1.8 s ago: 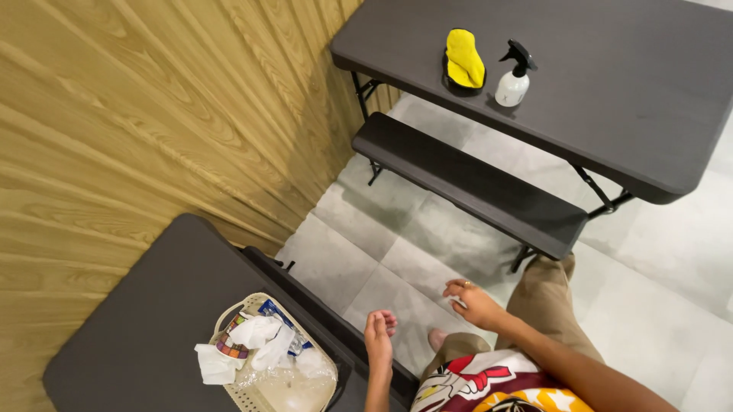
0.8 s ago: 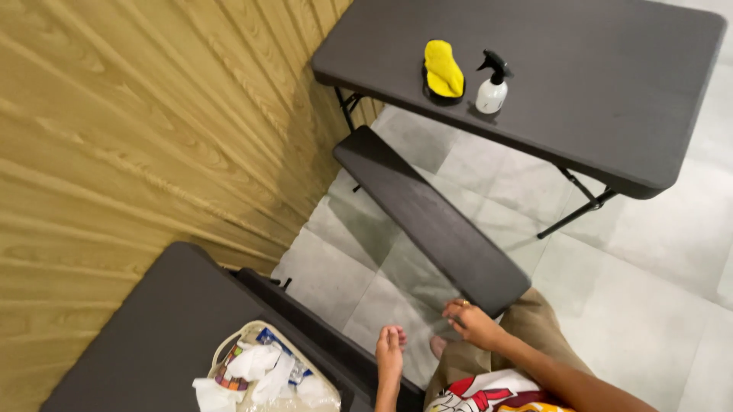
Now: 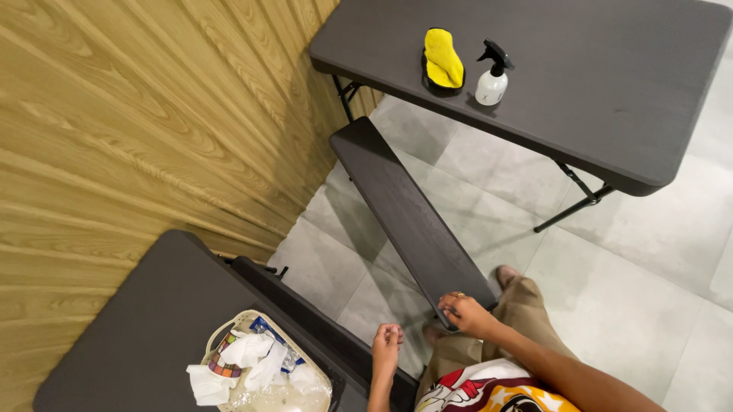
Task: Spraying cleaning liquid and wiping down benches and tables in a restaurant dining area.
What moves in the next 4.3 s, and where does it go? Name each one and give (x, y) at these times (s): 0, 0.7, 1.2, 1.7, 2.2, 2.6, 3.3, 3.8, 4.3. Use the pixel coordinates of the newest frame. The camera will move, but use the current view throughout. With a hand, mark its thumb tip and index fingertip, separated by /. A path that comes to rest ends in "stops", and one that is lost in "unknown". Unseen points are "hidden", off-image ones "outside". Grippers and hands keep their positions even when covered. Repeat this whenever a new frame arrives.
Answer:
white spray bottle with black trigger: (493, 80) (493, 80) (493, 80) (490, 71) (461, 128) (430, 214) (433, 233) stops
left hand: (394, 328)/(399, 329) (406, 298)/(402, 290) (421, 200)/(403, 179) (417, 219)/(405, 207) (408, 216)/(401, 208) (446, 238)/(418, 210) (454, 251)/(420, 222) (456, 247)/(422, 221) (451, 246)/(426, 230)
right hand: (446, 312)/(438, 308) (444, 271)/(434, 261) (467, 167)/(459, 146) (497, 88)/(510, 62) (464, 127)/(468, 112) (424, 211)/(420, 205) (422, 227)/(427, 225) stops

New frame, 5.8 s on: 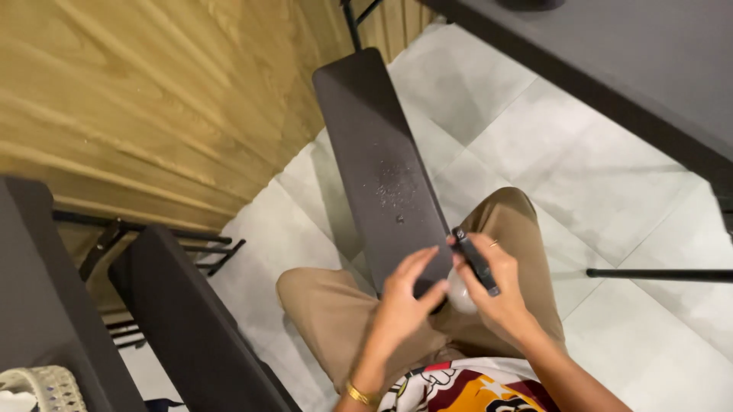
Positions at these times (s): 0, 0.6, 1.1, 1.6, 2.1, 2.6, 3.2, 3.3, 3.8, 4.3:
white spray bottle with black trigger: (467, 278) outside outside (704, 25) outside stops
yellow and grey cleaning cloth: (529, 3) (529, 3) outside (489, 42) (463, 170) (481, 194) (525, 154) (534, 138) (542, 147) (480, 129)
left hand: (445, 283)/(434, 247) (513, 85)/(517, 4) (462, 37)/(484, 26) (432, 29)/(457, 7) (492, 108)/(494, 102) (423, 155)/(421, 159) (393, 105)/(399, 112) (387, 101)/(397, 104) (485, 87)/(498, 88) (487, 77)/(489, 71)
right hand: (459, 258)/(453, 243) outside outside outside (476, 183)/(483, 155) (544, 167)/(532, 163) (668, 130)/(657, 129) (688, 123)/(679, 120) (625, 82)/(590, 80) (536, 109)/(540, 75)

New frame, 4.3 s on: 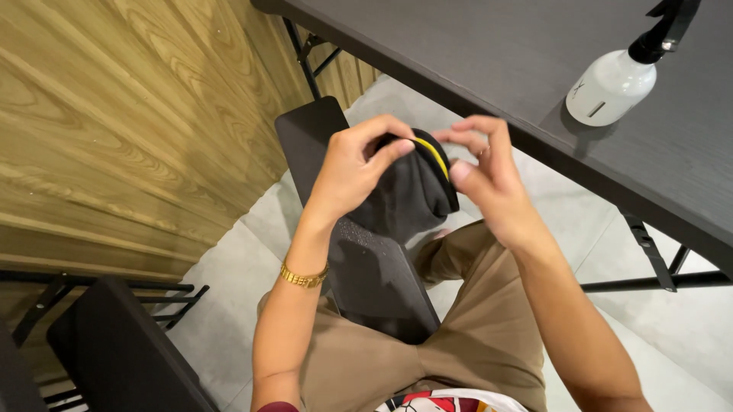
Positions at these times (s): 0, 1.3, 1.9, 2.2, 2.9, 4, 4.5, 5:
yellow and grey cleaning cloth: (407, 189) (455, 225) (391, 222) (380, 210) (384, 255) (350, 282) (350, 310) (368, 322)
left hand: (412, 142)/(415, 135) (428, 249)/(423, 222) (359, 217)/(360, 223) (347, 205)/(340, 206) (372, 266)/(348, 249) (317, 313)/(335, 308) stops
right hand: (457, 167)/(461, 136) (498, 178)/(529, 173) (424, 226)/(428, 187) (423, 224)/(423, 213) (401, 235)/(407, 209) (355, 308)/(330, 294) (360, 351)/(337, 342) (380, 353)/(356, 351)

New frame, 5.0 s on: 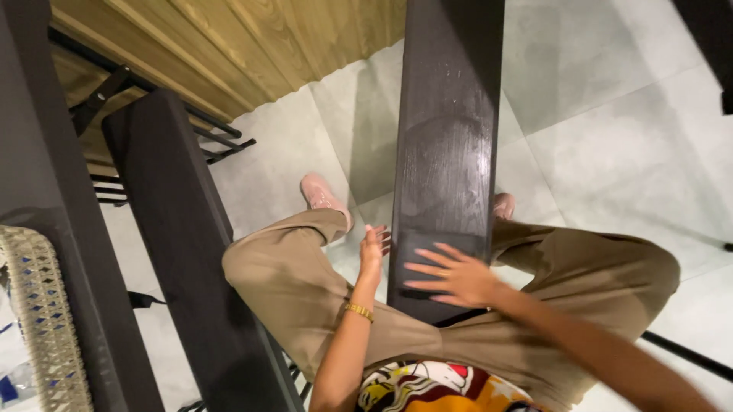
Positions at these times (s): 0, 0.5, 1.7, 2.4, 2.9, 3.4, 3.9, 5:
yellow and grey cleaning cloth: (441, 265) (416, 235) (465, 262) (406, 265) (450, 279) (407, 264) (476, 226) (469, 231)
left hand: (366, 227)/(385, 227) (369, 224)/(384, 225) (383, 224)/(389, 232) (364, 229)/(375, 226) (366, 228)/(371, 225) (371, 227)/(374, 228) (387, 226)/(383, 230) (388, 222)/(385, 226)
right hand: (432, 298)/(409, 285) (386, 254)/(377, 229) (442, 273)/(472, 245) (391, 304)/(375, 293) (451, 317)/(423, 310) (384, 302)/(374, 281) (461, 226)/(490, 215) (453, 237)/(469, 215)

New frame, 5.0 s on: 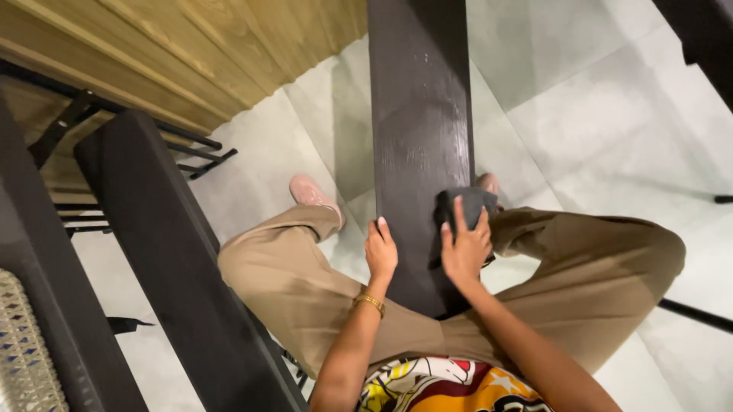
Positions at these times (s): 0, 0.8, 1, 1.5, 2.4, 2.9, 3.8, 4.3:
yellow and grey cleaning cloth: (465, 215) (452, 200) (434, 172) (410, 117) (396, 195) (418, 145) (459, 144) (457, 74)
left hand: (381, 218)/(378, 222) (491, 231)/(488, 185) (477, 188)/(471, 151) (443, 118)/(445, 89) (429, 201)/(413, 170) (443, 145)/(449, 110) (491, 178)/(480, 168) (476, 104)/(480, 85)
right hand: (449, 223)/(462, 198) (497, 226)/(501, 210) (464, 213)/(485, 191) (450, 201)/(472, 183) (452, 204)/(477, 185) (453, 203)/(478, 185) (442, 204)/(463, 193) (443, 201)/(463, 188)

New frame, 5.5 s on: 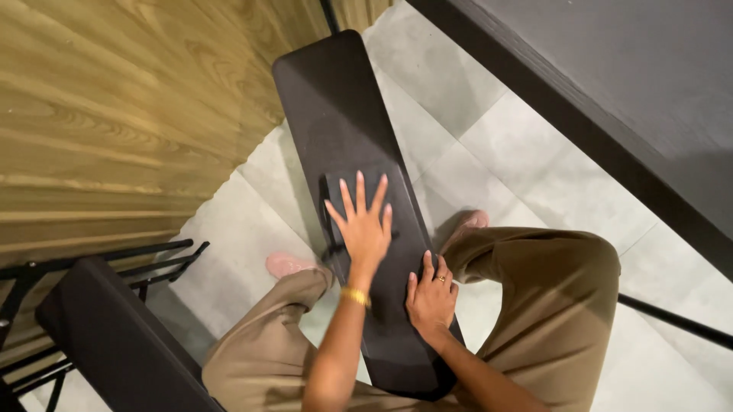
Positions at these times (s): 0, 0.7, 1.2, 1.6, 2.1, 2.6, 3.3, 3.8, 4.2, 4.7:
yellow and grey cleaning cloth: (357, 206) (334, 179) (321, 146) (304, 101) (292, 104) (376, 148) (317, 81) (331, 175) (353, 165) (315, 80)
left hand: (388, 206)/(386, 179) (367, 177)/(359, 150) (352, 144)/(339, 118) (335, 92)/(317, 70) (289, 88)/(283, 105) (408, 159)/(409, 133) (342, 54)/(325, 72) (331, 159)/(314, 164) (391, 160)/(377, 128) (352, 80)/(339, 60)
right hand: (412, 276)/(428, 254) (426, 237)/(439, 223) (418, 201)/(421, 215) (421, 202)/(424, 213) (417, 193)/(417, 204) (422, 195)/(423, 207) (432, 196)/(431, 204) (435, 195)/(435, 207) (434, 183)/(433, 198) (424, 195)/(424, 204)

